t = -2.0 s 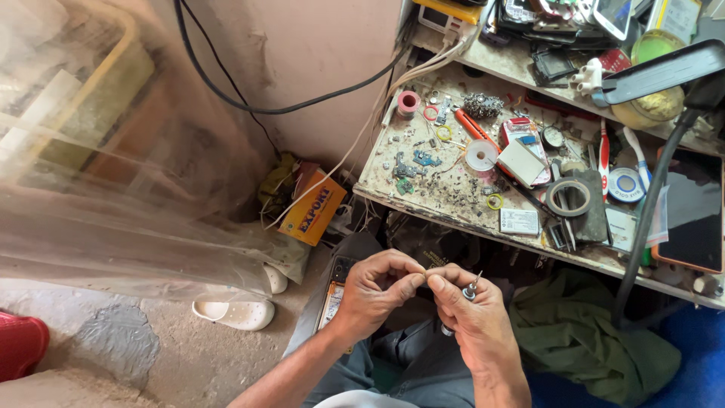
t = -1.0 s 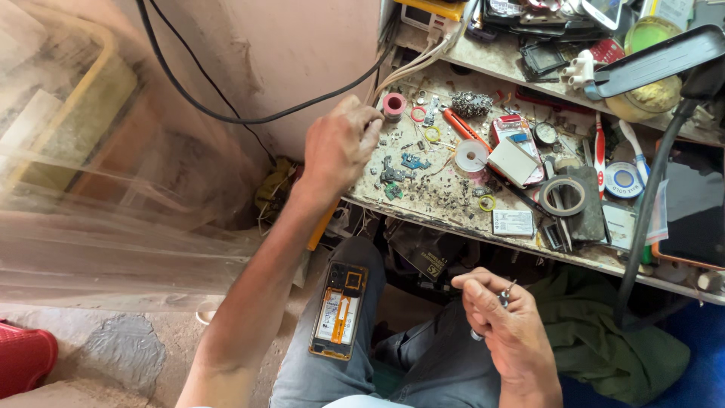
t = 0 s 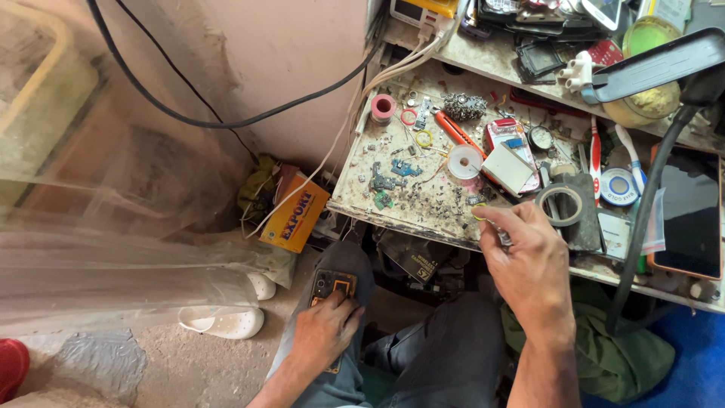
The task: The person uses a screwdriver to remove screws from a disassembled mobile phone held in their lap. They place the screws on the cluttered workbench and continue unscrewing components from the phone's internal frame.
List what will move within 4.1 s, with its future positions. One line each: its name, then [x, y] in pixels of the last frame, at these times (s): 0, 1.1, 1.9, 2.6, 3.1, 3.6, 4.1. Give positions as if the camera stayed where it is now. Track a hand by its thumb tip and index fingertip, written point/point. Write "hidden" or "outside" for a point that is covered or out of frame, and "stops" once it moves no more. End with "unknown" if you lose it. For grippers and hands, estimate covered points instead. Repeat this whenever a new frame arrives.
small metal precision screwdriver: [502, 236] [490, 229] [508, 231] [516, 231] [505, 236] [510, 238] [493, 260]
left hand: [362, 313]/[356, 308] [362, 311]/[357, 307] [362, 312]/[357, 307] [362, 311]/[357, 307] [442, 242]/[439, 216] [461, 220]/[453, 214] [446, 250]/[445, 221]
right hand: [486, 224]/[477, 206] [478, 223]/[470, 204] [487, 227]/[491, 212] [495, 227]/[500, 210] [489, 231]/[497, 213] [489, 234]/[495, 214] [477, 264]/[488, 248]

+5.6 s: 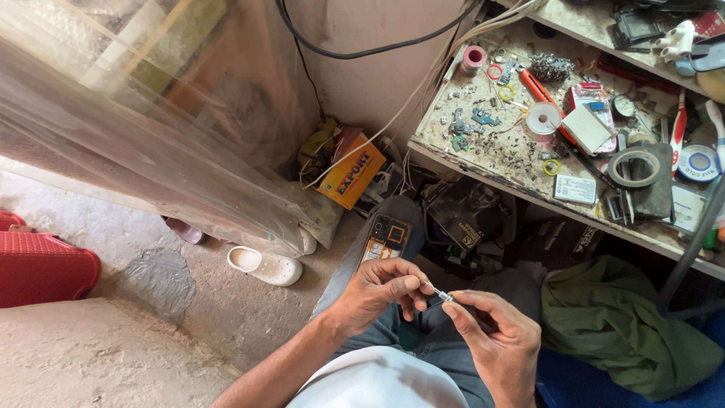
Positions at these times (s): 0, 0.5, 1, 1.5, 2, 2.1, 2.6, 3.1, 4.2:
small metal precision screwdriver: [462, 308] [466, 309] [482, 308] [496, 311] [562, 290] [576, 276] [573, 218] [548, 202] [561, 198]
left hand: [410, 278]/[421, 282] [409, 275]/[420, 284] [423, 205]/[423, 206] [459, 88]/[455, 87] [409, 226]/[406, 222] [406, 257]/[402, 253] [406, 277]/[402, 272] stops
right hand: [450, 307]/[457, 295] [453, 307]/[460, 295] [473, 306]/[477, 295] [491, 310]/[495, 300] [563, 287]/[556, 273] [575, 274]/[570, 256] [556, 212]/[563, 190] [536, 199]/[532, 180] [548, 194]/[549, 174]

